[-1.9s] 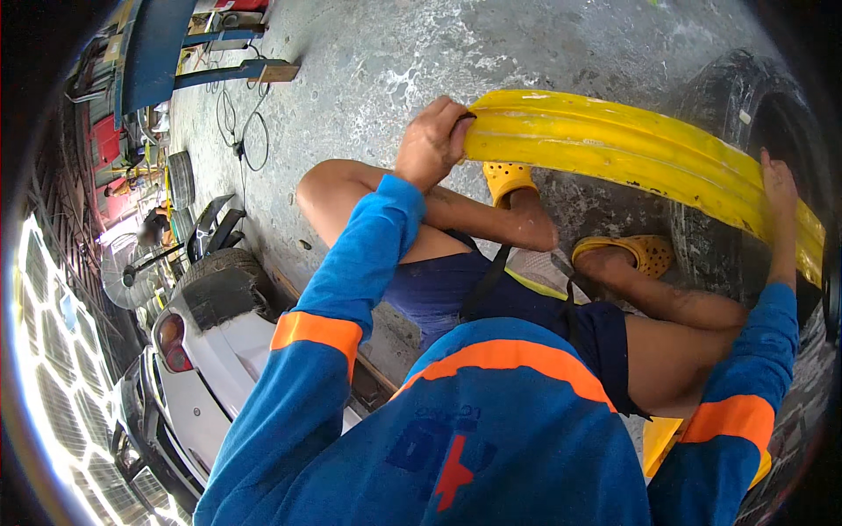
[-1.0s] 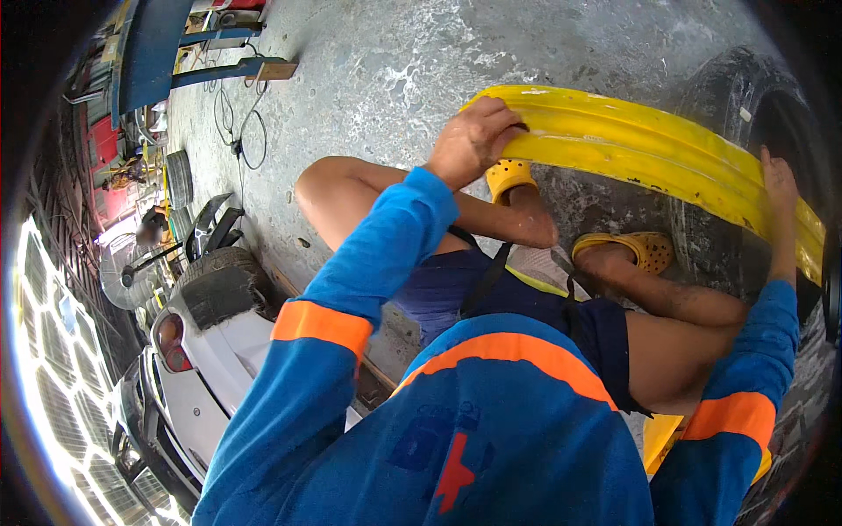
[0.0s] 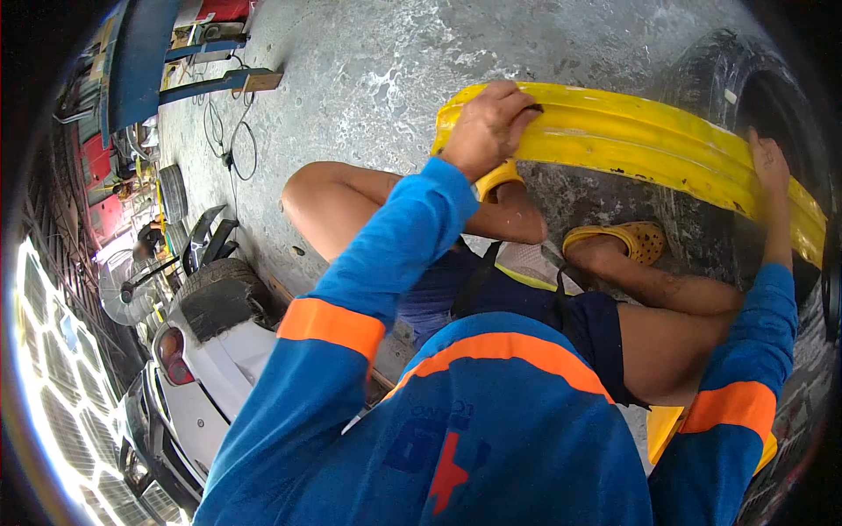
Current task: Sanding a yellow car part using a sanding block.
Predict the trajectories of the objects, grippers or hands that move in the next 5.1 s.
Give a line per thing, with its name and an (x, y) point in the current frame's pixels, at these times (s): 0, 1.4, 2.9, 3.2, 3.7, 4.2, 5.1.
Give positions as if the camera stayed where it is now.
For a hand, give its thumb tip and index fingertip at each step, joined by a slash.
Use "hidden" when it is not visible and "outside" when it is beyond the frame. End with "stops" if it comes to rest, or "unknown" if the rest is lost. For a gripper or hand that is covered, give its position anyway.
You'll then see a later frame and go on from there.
black sandpaper pad: (533, 108) (500, 126) (507, 119) (542, 116) (532, 125) (607, 133) (679, 150)
long curved yellow car part: (647, 139) (651, 145) (655, 150) (662, 151) (672, 152) (691, 153) (708, 155)
left hand: (514, 125)/(517, 116) (519, 131)/(524, 123) (505, 126)/(520, 116) (521, 123)/(532, 113) (540, 135)/(550, 123) (611, 139)/(623, 131) (695, 166)/(690, 155)
right hand: (750, 131)/(760, 140) (747, 132)/(758, 141) (748, 137)/(757, 142) (747, 131)/(757, 144) (742, 130)/(752, 138) (735, 119)/(745, 132) (736, 114)/(740, 131)

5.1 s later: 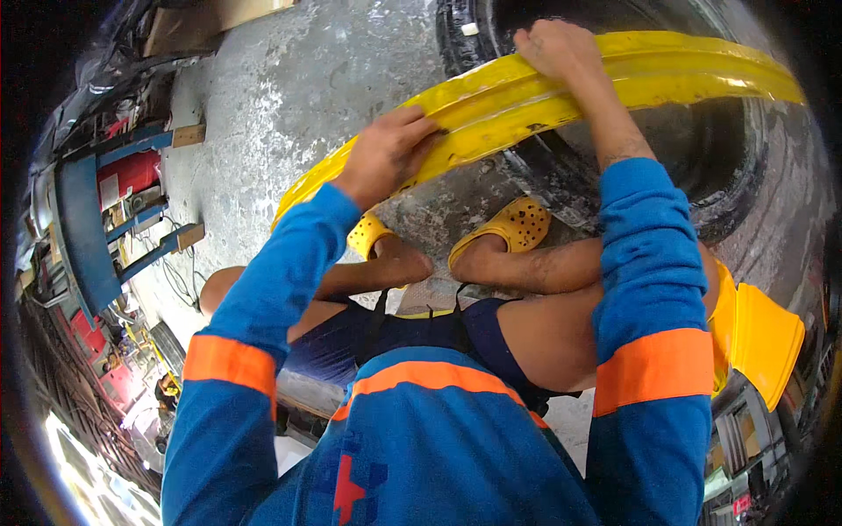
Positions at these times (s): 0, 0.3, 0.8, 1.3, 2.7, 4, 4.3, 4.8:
black sandpaper pad: (439, 131) (524, 100) (560, 91) (588, 82) (568, 91) hidden hidden hidden
long curved yellow car part: (524, 95) (536, 91) (559, 87) (553, 87) (549, 85) (557, 84) (558, 86) (543, 84)
left hand: (465, 130)/(458, 124) (524, 110)/(520, 101) (539, 101)/(538, 95) (561, 97)/(565, 86) (532, 105)/(540, 94) (528, 91)/(535, 80) (554, 87)/(561, 76) (469, 112)/(483, 100)
right hand: (518, 33)/(543, 43) (511, 36)/(536, 48) (534, 27)/(570, 42) (560, 14)/(586, 35) (560, 16)/(583, 29) stops

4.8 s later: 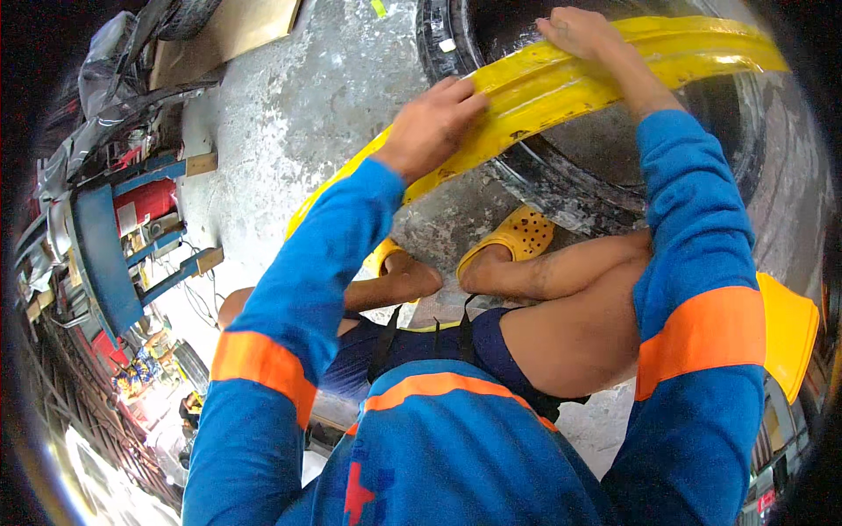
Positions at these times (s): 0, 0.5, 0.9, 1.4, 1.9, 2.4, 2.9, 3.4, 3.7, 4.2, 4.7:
black sandpaper pad: hidden hidden hidden (426, 137) (380, 144) (360, 203) (363, 204) (410, 178) (603, 101) (400, 123) (383, 195)
long curved yellow car part: (531, 89) (529, 94) (526, 94) (524, 96) (525, 88) (525, 73) (525, 73) (525, 73) (525, 73) (493, 100) (493, 108)
small white scraper blade: (447, 45) (447, 45) (447, 45) (447, 45) (447, 45) (447, 45) (447, 45) (447, 45) (447, 45) (447, 45) (468, 37)
left hand: (457, 127)/(469, 113) (453, 134)/(461, 120) (456, 132)/(466, 115) (434, 143)/(441, 129) (396, 151)/(390, 146) (337, 192)/(374, 175) (375, 195)/(366, 180) (411, 167)/(418, 152) (604, 80)/(608, 78) (398, 146)/(402, 125) (387, 210)/(384, 191)
right hand: (542, 22)/(564, 33) (544, 26)/(564, 30) (542, 24)/(564, 27) (545, 22)/(568, 34) (535, 13)/(560, 16) (795, 231)/(787, 213) (692, 295)/(685, 294) (724, 305)/(720, 293) (783, 223)/(758, 199) (472, 39)/(467, 22) (473, 42)/(467, 31)

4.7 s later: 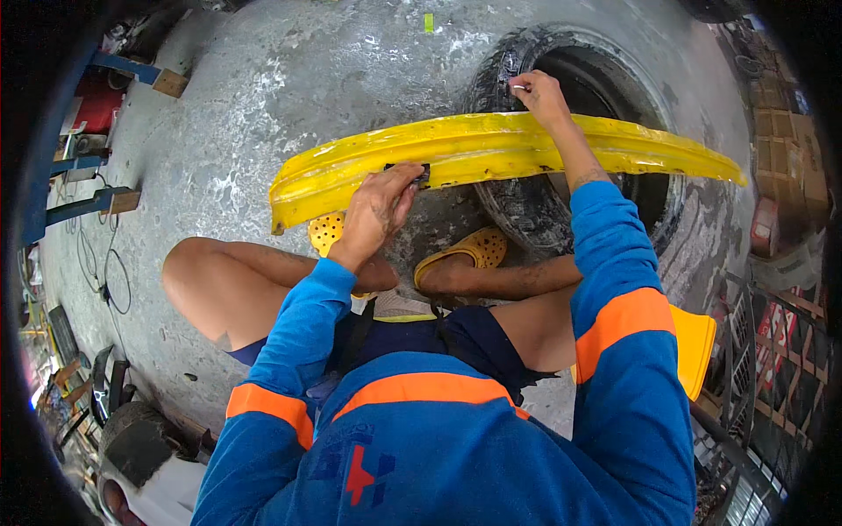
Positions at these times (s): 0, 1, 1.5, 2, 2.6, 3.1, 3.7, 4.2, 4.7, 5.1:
black sandpaper pad: (416, 174) (419, 172) (420, 171) (422, 171) (423, 170) (421, 169) (470, 148) (461, 164) (460, 155) (448, 163)
small white scraper blade: (518, 88) (557, 142) (555, 141) (529, 140) (460, 143) (511, 104) (512, 92) stops
left hand: (412, 188)/(421, 170) (415, 184)/(421, 169) (415, 183)/(421, 169) (417, 182)/(422, 168) (417, 180)/(422, 167) (416, 184)/(422, 170) (459, 159)/(469, 139) (446, 159)/(450, 152) (425, 153)/(439, 147) (436, 166)/(438, 163)
right hand: (512, 91)/(511, 81) (547, 142)/(550, 139) (553, 139)/(557, 137) (530, 138)/(535, 137) (463, 138)/(469, 137) (505, 105)/(517, 102) (542, 99)/(548, 89) (483, 160)/(481, 151) (487, 156)/(479, 149) (473, 160)/(465, 150)

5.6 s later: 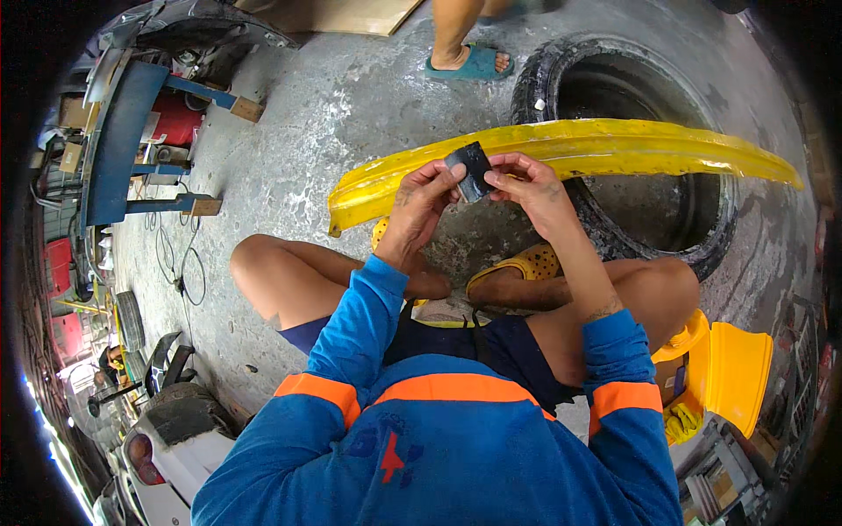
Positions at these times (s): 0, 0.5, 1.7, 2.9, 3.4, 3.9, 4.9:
black sandpaper pad: (471, 172) (481, 185) (477, 170) (505, 160) (559, 155) (591, 150) (590, 150)
long curved yellow car part: (550, 147) (550, 147) (550, 147) (559, 159) (565, 158) (570, 155) (577, 156)
left hand: (454, 167)/(458, 165) (463, 172)/(471, 173) (486, 180)/(475, 165) (493, 173)/(516, 156) (535, 170)/(556, 155) (565, 164)/(579, 151) (569, 163)/(580, 155)
right hand: (490, 176)/(490, 160) (488, 171)/(489, 159) (508, 168)/(503, 164) (646, 139)/(645, 123) stops

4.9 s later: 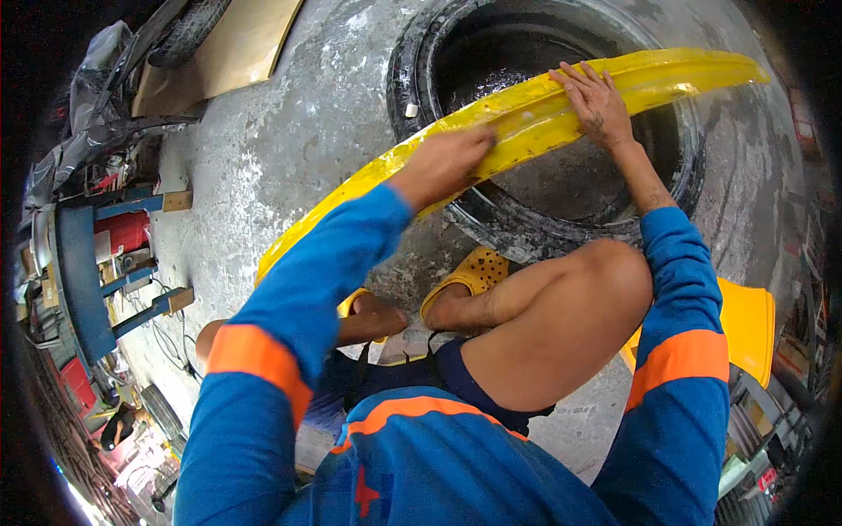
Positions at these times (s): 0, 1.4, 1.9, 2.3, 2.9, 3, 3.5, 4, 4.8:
black sandpaper pad: (491, 137) (488, 137) (463, 150) (496, 137) (429, 167) (497, 133) (442, 161) (374, 206) (461, 156)
long curved yellow car part: (493, 134) (492, 135) (486, 139) (486, 137) (484, 139) (484, 139) (472, 145) (466, 153) (485, 138)
left hand: (469, 163)/(480, 148) (470, 156)/(486, 138) (457, 166)/(474, 143) (478, 156)/(497, 136) (431, 179)/(452, 151) (470, 161)/(484, 141) (420, 186)/(442, 157) (360, 224)/(376, 200) (427, 188)/(449, 164)
right hand: (564, 89)/(553, 69) (568, 87)/(554, 69) (571, 86)/(555, 68) (572, 87)/(556, 68) (570, 86)/(555, 68) (573, 84)/(557, 66) (576, 85)/(562, 68) (580, 83)/(563, 66) (570, 85)/(555, 65)

